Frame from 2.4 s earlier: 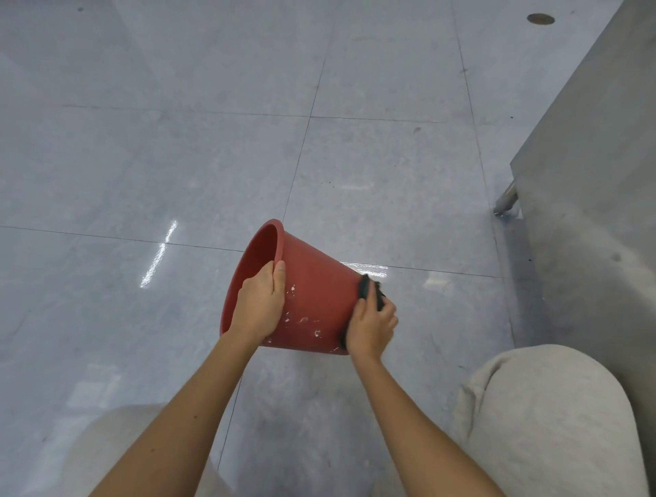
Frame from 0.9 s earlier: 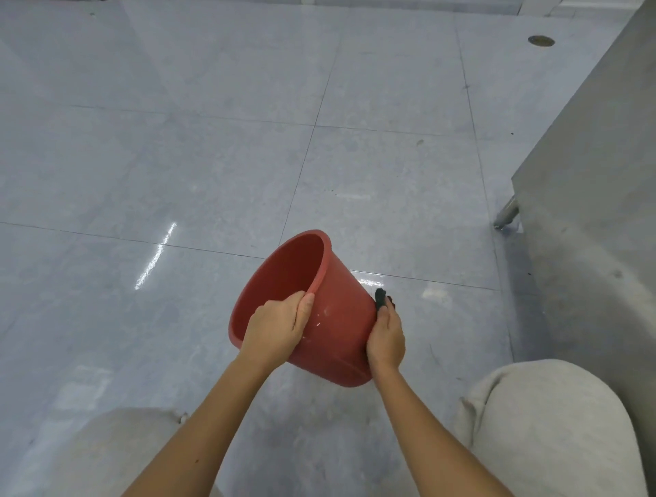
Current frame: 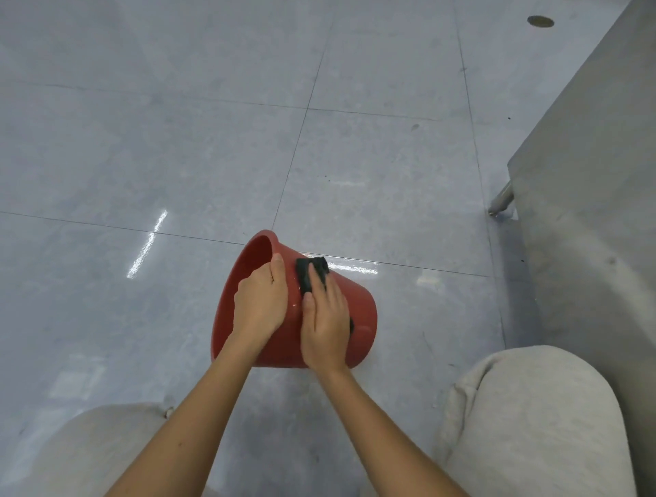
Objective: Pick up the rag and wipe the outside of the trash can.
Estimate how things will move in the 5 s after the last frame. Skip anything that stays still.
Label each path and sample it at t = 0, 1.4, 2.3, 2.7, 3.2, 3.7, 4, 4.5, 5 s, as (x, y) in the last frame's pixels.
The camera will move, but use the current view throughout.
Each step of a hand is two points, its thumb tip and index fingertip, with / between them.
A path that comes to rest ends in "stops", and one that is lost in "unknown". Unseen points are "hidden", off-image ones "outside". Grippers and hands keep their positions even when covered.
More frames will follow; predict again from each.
red plastic trash can: (291, 305) (292, 281) (298, 290) (305, 297) (308, 287) (313, 295) (312, 286) (293, 294) (291, 301)
dark green rag: (313, 277) (309, 258) (367, 271) (336, 277) (321, 260) (359, 273) (373, 292) (345, 265) (296, 270)
left hand: (275, 252)/(286, 288) (275, 267)/(280, 303) (265, 297)/(268, 308) (291, 277)/(294, 302) (298, 255)/(303, 286) (304, 284)/(303, 303) (299, 258)/(301, 285) (259, 254)/(259, 260) (252, 286)/(260, 313)
right hand: (312, 291)/(312, 264) (309, 272)/(308, 246) (365, 275)/(366, 263) (331, 293)/(336, 267) (324, 267)/(317, 243) (356, 257)/(351, 278) (360, 299)/(374, 284) (342, 263)/(354, 247) (294, 289)/(294, 262)

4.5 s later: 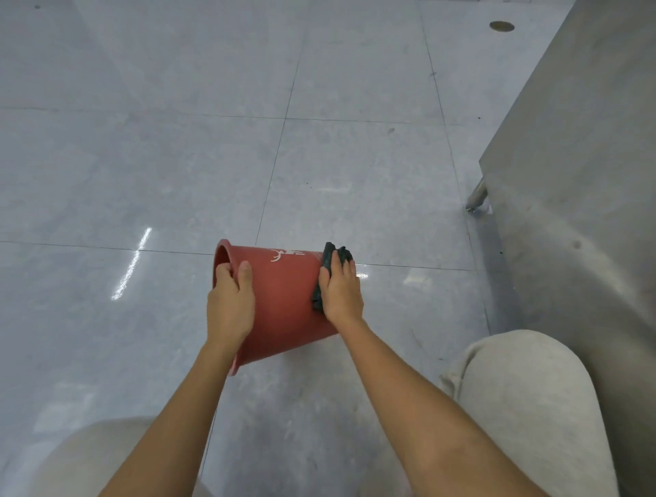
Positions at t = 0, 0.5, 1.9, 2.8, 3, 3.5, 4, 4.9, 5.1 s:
red plastic trash can: (279, 300) (277, 306) (284, 293) (285, 306) (292, 303) (294, 294) (294, 295) (285, 301) (286, 306)
dark green rag: (329, 268) (280, 276) (301, 268) (351, 285) (318, 271) (360, 274) (300, 243) (353, 279) (307, 264)
left hand: (242, 262)/(243, 269) (236, 294)/(247, 321) (264, 286)/(264, 314) (242, 274)/(254, 306) (268, 259)/(276, 291) (264, 317)/(263, 336) (269, 307)/(264, 323) (270, 257)/(274, 288) (272, 246)/(276, 272)
right hand: (326, 267)/(337, 251) (279, 295)/(278, 268) (301, 287)/(298, 257) (351, 297)/(351, 276) (318, 289)/(312, 261) (360, 281)/(356, 264) (299, 234)/(290, 237) (359, 280)/(353, 270) (313, 271)/(303, 252)

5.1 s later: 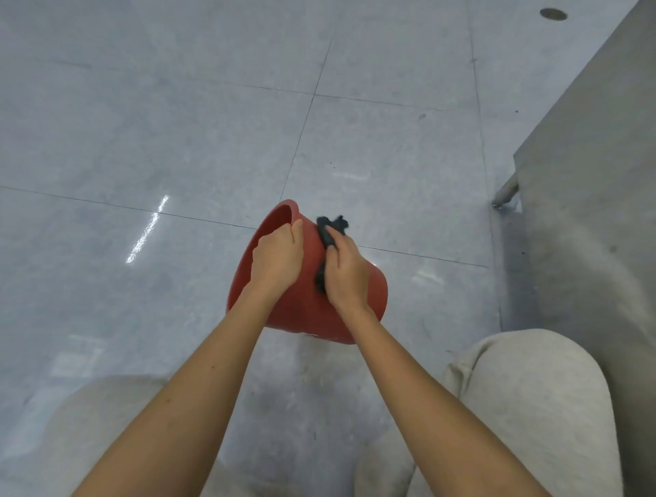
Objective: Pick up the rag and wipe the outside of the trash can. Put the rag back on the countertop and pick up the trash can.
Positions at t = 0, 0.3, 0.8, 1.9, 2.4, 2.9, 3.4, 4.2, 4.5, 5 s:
red plastic trash can: (304, 279) (303, 269) (307, 283) (308, 269) (329, 283) (311, 244) (291, 243) (292, 220) stops
dark green rag: (328, 240) (359, 252) (340, 262) (328, 244) (391, 226) (392, 227) (368, 237) (430, 131) hidden hidden
left hand: (296, 217)/(297, 244) (260, 271)/(263, 276) (269, 250)/(271, 270) (279, 252)/(274, 263) (304, 259)/(322, 250) (254, 248)/(254, 239) (235, 252)/(237, 247) (401, 100)/(382, 77) outside unknown
right hand: (334, 247)/(325, 228) (365, 250)/(360, 242) (343, 276)/(342, 253) (325, 261)/(327, 236) (384, 201)/(382, 206) (373, 228)/(387, 203) (354, 238)/(367, 214) (426, 138)/(408, 140) outside unknown

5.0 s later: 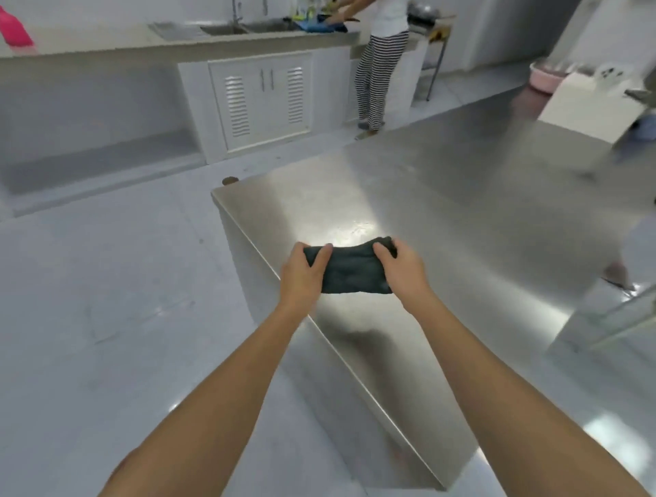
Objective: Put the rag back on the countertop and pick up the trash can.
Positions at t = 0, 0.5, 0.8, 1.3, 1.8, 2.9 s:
red plastic trash can: outside outside outside outside (155, 492) outside
dark green rag: (353, 268) (419, 339) (408, 340) hidden hidden hidden
left hand: (326, 242)/(317, 255) (394, 317)/(377, 299) (246, 352)/(241, 333) outside outside outside
right hand: (378, 244)/(378, 252) (452, 324)/(465, 318) (295, 304)/(296, 278) (173, 462)/(174, 437) (193, 471)/(191, 451) outside

